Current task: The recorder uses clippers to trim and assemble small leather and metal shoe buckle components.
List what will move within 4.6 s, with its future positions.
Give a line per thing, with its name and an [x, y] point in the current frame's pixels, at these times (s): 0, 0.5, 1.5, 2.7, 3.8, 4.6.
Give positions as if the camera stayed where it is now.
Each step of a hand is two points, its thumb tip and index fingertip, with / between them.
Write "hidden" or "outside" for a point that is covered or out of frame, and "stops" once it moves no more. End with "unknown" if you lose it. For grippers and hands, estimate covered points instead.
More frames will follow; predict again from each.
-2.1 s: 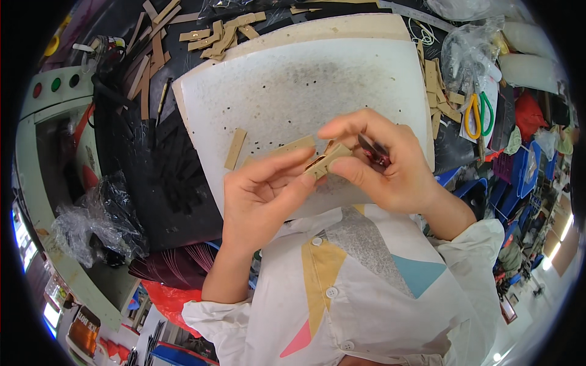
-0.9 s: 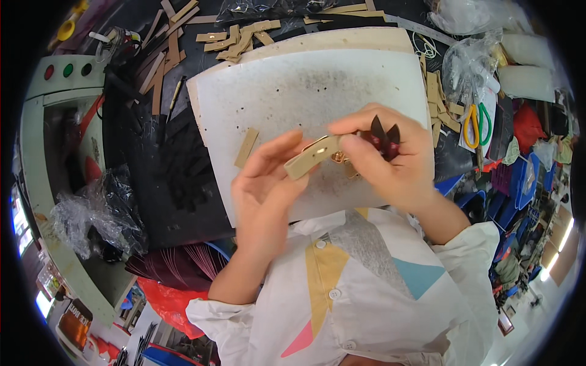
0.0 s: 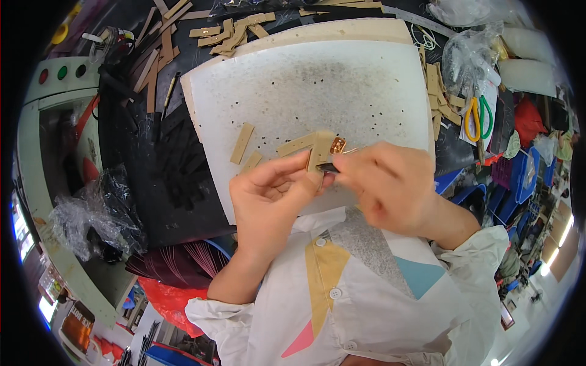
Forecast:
red-handled thread snips: [330, 167] [353, 175] [330, 134] [366, 139] [358, 125] [355, 142]
tan leather bow with gold buckle: [320, 154] [255, 58] [250, 55] stops
folded tan leather strip: [242, 144] [242, 144] [240, 135] [308, 161] [314, 152] [308, 162]
gold metal buckle: [338, 145] [332, 148] hidden [308, 164] [309, 153] [308, 160]
left hand: [312, 176]/[313, 154] [248, 70]/[244, 54] [233, 147]/[230, 130] [298, 181]/[288, 158] [283, 153]/[298, 146] [301, 170]/[298, 155]
right hand: [345, 179]/[345, 163] [359, 163]/[344, 154] [353, 132]/[326, 117] [321, 169]/[314, 152] [323, 149]/[320, 147] [321, 160]/[324, 157]

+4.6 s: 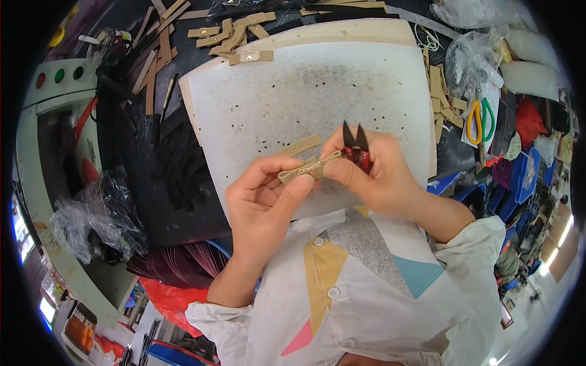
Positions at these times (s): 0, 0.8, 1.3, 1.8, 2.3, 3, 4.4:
red-handled thread snips: [357, 149] [364, 167] [345, 172] [364, 154] [364, 177] [346, 166] [372, 136]
folded tan leather strip: [309, 168] [328, 170] [310, 157] [287, 144] [291, 170] [310, 152] [319, 149]
gold metal buckle: [309, 167] [322, 168] [313, 168] [303, 169] [292, 170] hidden [325, 145]
left hand: [302, 177]/[299, 162] [316, 190]/[317, 163] [300, 167]/[303, 148] [288, 155]/[286, 136] [305, 177]/[308, 162] [303, 167]/[303, 148] [311, 156]/[312, 149]
right hand: [322, 168]/[326, 164] [334, 173]/[325, 151] [344, 179]/[335, 161] [334, 169]/[336, 156] [322, 169]/[314, 160] [345, 174]/[334, 157] [345, 146]/[337, 140]

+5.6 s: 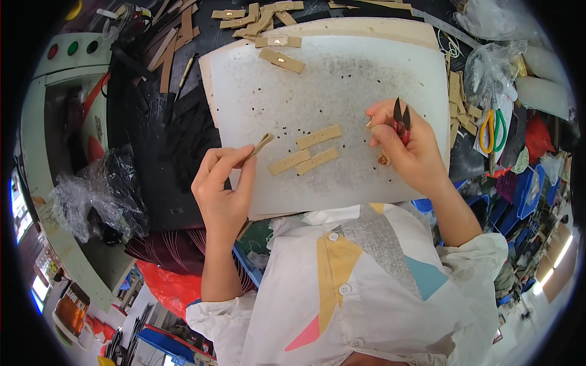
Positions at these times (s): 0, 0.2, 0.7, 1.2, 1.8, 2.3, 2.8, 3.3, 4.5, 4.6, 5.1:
red-handled thread snips: [401, 124] [404, 111] [396, 167] [398, 157] [391, 147] [386, 128] [376, 138] [392, 141] [368, 148] [361, 137] [387, 156]
folded tan leather strip: [258, 147] [274, 136] [341, 147] [342, 153] [339, 167] [335, 166] [335, 167] [354, 152] [341, 129] [320, 126] [334, 149]
gold metal buckle: [370, 124] [379, 111] [353, 160] [347, 169] [340, 168] [337, 164] [336, 167] [346, 151] hidden hidden [337, 144]
left hand: [249, 162]/[247, 146] [265, 150]/[264, 134] [331, 172]/[336, 145] [325, 178]/[330, 148] [332, 179]/[329, 158] [320, 173]/[326, 159] [327, 175]/[326, 168] [332, 174]/[329, 159] [328, 141]/[326, 128] [312, 139]/[309, 126] [334, 163]/[332, 136]
right hand: [372, 130]/[376, 127] [376, 119]/[374, 106] [356, 164]/[347, 151] [354, 174]/[356, 155] [349, 179]/[349, 156] [359, 156]/[348, 159] [349, 170]/[350, 168] [364, 151]/[358, 132] [345, 158]/[355, 135] [358, 150]/[363, 130] [363, 146]/[349, 134]

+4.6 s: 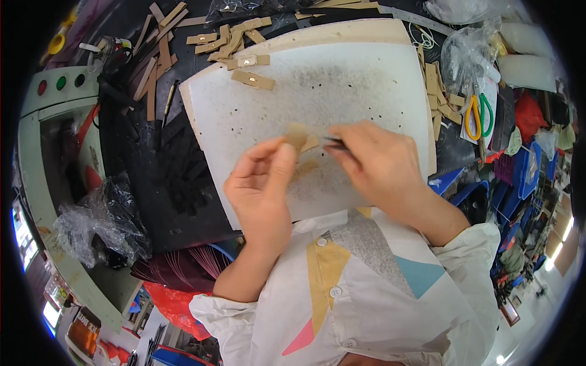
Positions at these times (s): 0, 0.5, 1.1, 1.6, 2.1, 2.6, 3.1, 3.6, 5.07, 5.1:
red-handled thread snips: [337, 144] [360, 161] [351, 160] [347, 164] [399, 170] [368, 151] [353, 198] [366, 169] [373, 131] [374, 133]
folded tan leather strip: [295, 139] [309, 160] [310, 153] [321, 155] [278, 63] [270, 62] stops
folded tan leather strip: hidden hidden hidden hidden [275, 176] [273, 175] [287, 169] [306, 175] [329, 161] [330, 161]
gold metal buckle: hidden [312, 155] hidden hidden [278, 61] [270, 61] stops
gold metal buckle: hidden hidden hidden [359, 143] [359, 143] [356, 142] [308, 201] [314, 184] [322, 157] [322, 156]
left hand: [287, 153]/[284, 141] [310, 174]/[305, 148] [304, 165]/[308, 150] [316, 170]/[317, 152] [263, 73]/[259, 57] [261, 184]/[258, 165] [282, 186]/[282, 162] [306, 202]/[304, 171] [307, 178]/[306, 163] [306, 179]/[305, 162]
right hand: [335, 158]/[339, 136] [336, 153]/[319, 145] [347, 174]/[337, 150] [353, 171]/[344, 159] [397, 167]/[387, 155] [375, 154]/[365, 140] [340, 194]/[318, 191] [331, 181]/[325, 166] [341, 152]/[333, 142] [345, 152]/[337, 138]

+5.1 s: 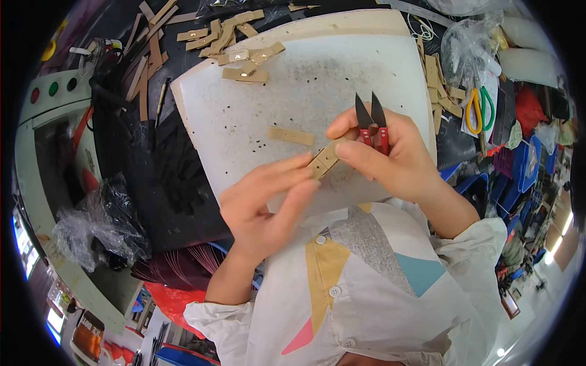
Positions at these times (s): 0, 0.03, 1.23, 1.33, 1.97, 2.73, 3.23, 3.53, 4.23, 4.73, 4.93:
red-handled thread snips: [373, 126] [373, 128] [365, 154] [370, 143] [360, 163] [351, 167] [355, 177] [394, 174] [371, 179] [376, 164] [379, 166]
folded tan leather strip: [326, 158] [327, 158] [298, 136] [306, 147] [337, 165] [318, 153] [327, 159] [257, 44] [243, 20] stops
folded tan leather strip: [291, 135] [291, 135] [291, 135] [291, 135] [291, 135] [291, 135] [291, 135] [291, 135] [308, 140] [320, 161] [322, 161]
gold metal buckle: [319, 154] [319, 154] [306, 128] [308, 137] [327, 168] hidden hidden [257, 43] [243, 19] stops
gold metal buckle: hidden hidden hidden hidden hidden hidden hidden [377, 157] [334, 174] [326, 175] [329, 173]
left hand: [304, 176]/[302, 160] [303, 177]/[301, 159] [302, 151]/[302, 135] [304, 156]/[298, 125] [319, 179]/[323, 162] [309, 168]/[311, 149] [319, 175]/[315, 156] [240, 53]/[235, 35] [291, 149]/[296, 136] [302, 185]/[307, 154] [312, 190]/[315, 160]
right hand: [339, 149]/[331, 137] [343, 149]/[334, 134] [321, 157]/[316, 129] [337, 148]/[328, 128] [350, 168]/[335, 140] [350, 173]/[342, 157] [349, 167]/[348, 175] [387, 166]/[386, 160] [340, 184]/[333, 168] [336, 176]/[335, 160] [339, 175]/[338, 160]

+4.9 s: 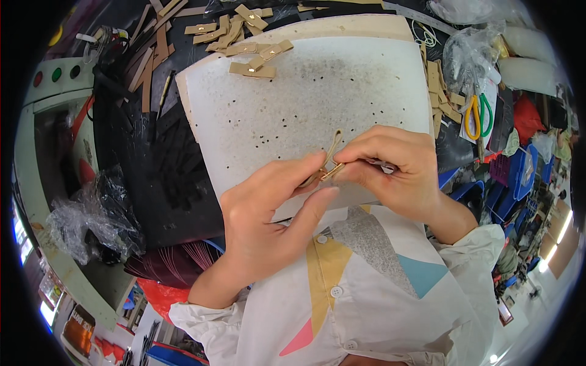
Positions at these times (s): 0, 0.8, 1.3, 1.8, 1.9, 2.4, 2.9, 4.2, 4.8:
red-handled thread snips: [382, 165] [368, 143] [359, 143] [369, 121] [365, 124] [367, 156] [365, 155] [373, 142] [373, 142]
folded tan leather strip: [328, 157] [327, 175] [319, 164] [322, 149] [319, 154] [320, 172] [314, 171] [329, 157] [303, 144]
gold metal buckle: [331, 171] [327, 177] [317, 163] [323, 149] [320, 154] [322, 174] [315, 171] [319, 154] hidden
left hand: [315, 187]/[320, 156] [314, 187]/[317, 169] [300, 168]/[305, 156] [282, 154]/[300, 146] [297, 162]/[302, 151] [312, 187]/[300, 177] [299, 178]/[297, 172] [315, 171]/[315, 151] [297, 154]/[302, 139]
right hand: [342, 173]/[342, 157] [340, 187]/[339, 166] [325, 171]/[326, 157] [339, 150]/[333, 142] [337, 156]/[330, 145] [335, 179]/[331, 170] [328, 181]/[324, 172] [335, 163]/[331, 148] [338, 155]/[337, 124]

